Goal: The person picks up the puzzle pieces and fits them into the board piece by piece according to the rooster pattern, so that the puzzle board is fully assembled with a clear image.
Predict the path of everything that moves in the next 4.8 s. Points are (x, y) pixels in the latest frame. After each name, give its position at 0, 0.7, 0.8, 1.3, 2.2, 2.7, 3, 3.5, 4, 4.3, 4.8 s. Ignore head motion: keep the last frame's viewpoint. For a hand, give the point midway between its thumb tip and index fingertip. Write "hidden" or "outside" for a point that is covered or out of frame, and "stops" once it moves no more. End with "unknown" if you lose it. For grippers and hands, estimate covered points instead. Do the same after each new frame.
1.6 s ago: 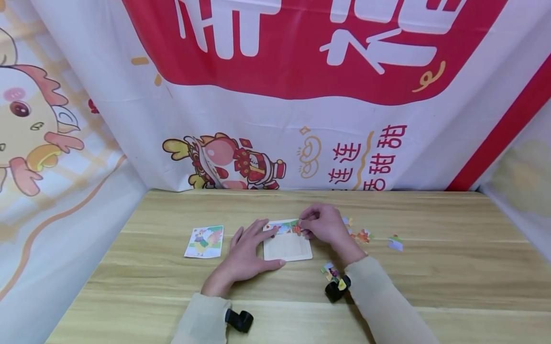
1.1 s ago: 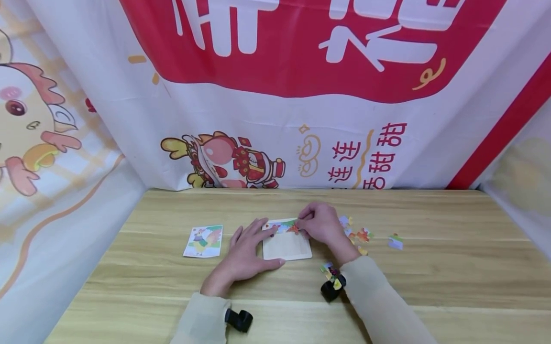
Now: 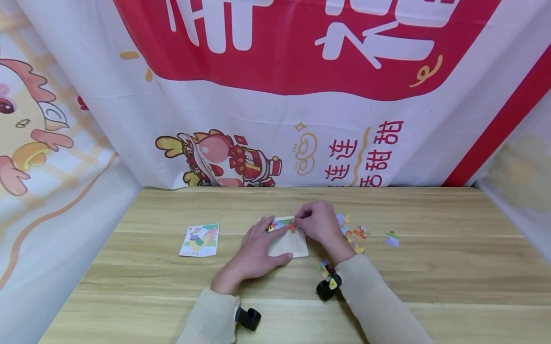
left hand: (285, 240) (275, 238) (271, 239) (266, 241) stops
right hand: (289, 220) (291, 219) (290, 219) (290, 219) (291, 215) (314, 202) (329, 215) (338, 246) (324, 269) (323, 269) (324, 262)

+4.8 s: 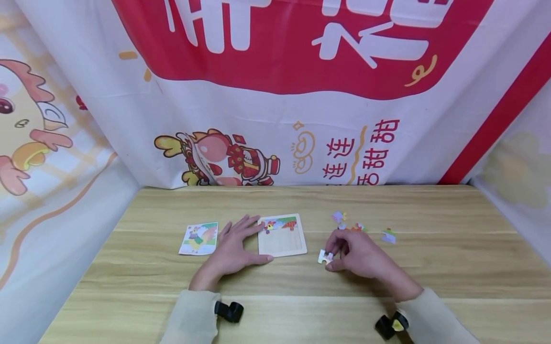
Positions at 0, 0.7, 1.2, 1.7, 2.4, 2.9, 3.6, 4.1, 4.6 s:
rooster chest puzzle piece: (326, 257) (328, 252) (327, 251) (327, 250) (303, 237) (275, 233) (270, 234) stops
right hand: (322, 259) (324, 253) (324, 253) (324, 250) (301, 235) (274, 232) (269, 232) stops

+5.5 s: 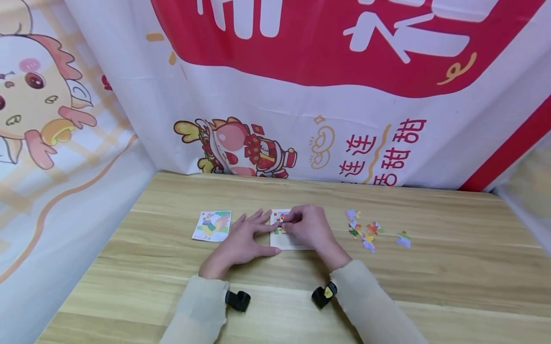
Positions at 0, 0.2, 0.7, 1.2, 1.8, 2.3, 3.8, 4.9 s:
right hand: (279, 225) (278, 226) (281, 230) (280, 229) (281, 228) (281, 228) (348, 220) (370, 216)

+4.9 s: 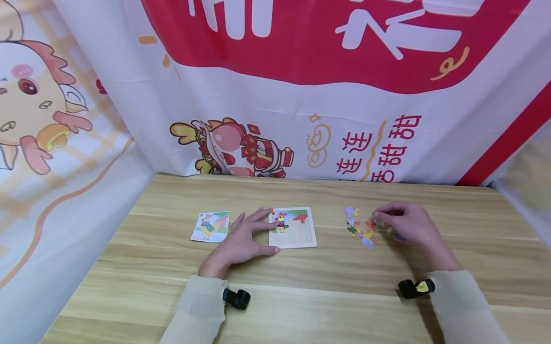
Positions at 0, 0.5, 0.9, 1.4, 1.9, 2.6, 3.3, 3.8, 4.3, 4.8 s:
blue and green center puzzle piece: (352, 226) (352, 226) (353, 224) (353, 221) (353, 218) (326, 218) (292, 222) (290, 223) stops
right hand: (367, 212) (349, 225) (349, 227) (351, 222) (350, 217) (325, 216) (294, 219) (289, 220) stops

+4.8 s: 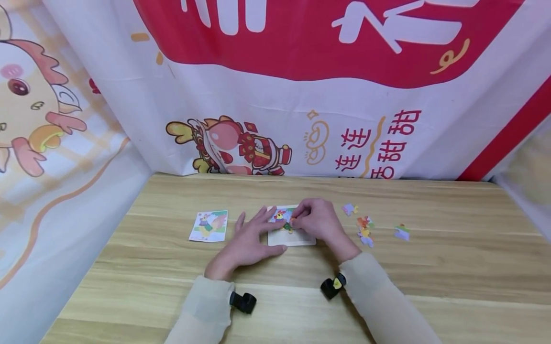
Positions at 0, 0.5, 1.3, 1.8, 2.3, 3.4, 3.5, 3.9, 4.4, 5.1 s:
right hand: (288, 220) (286, 220) (287, 219) (300, 215) (338, 216) (361, 225) (361, 225) (362, 227) (362, 226) (359, 218)

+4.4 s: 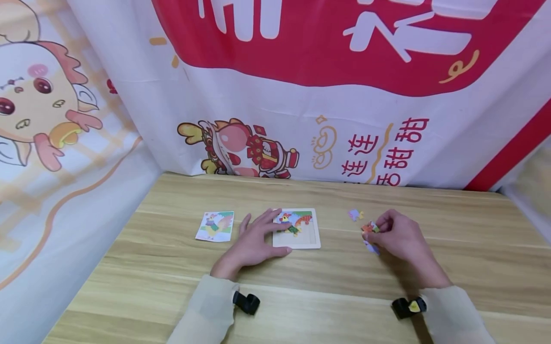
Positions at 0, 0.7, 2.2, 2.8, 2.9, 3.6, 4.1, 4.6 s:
orange tail puzzle piece: (370, 228) (369, 226) (311, 224) (306, 224) stops
right hand: (367, 231) (365, 224) (313, 219) (307, 220) (306, 221) (306, 222) (306, 220) (307, 224)

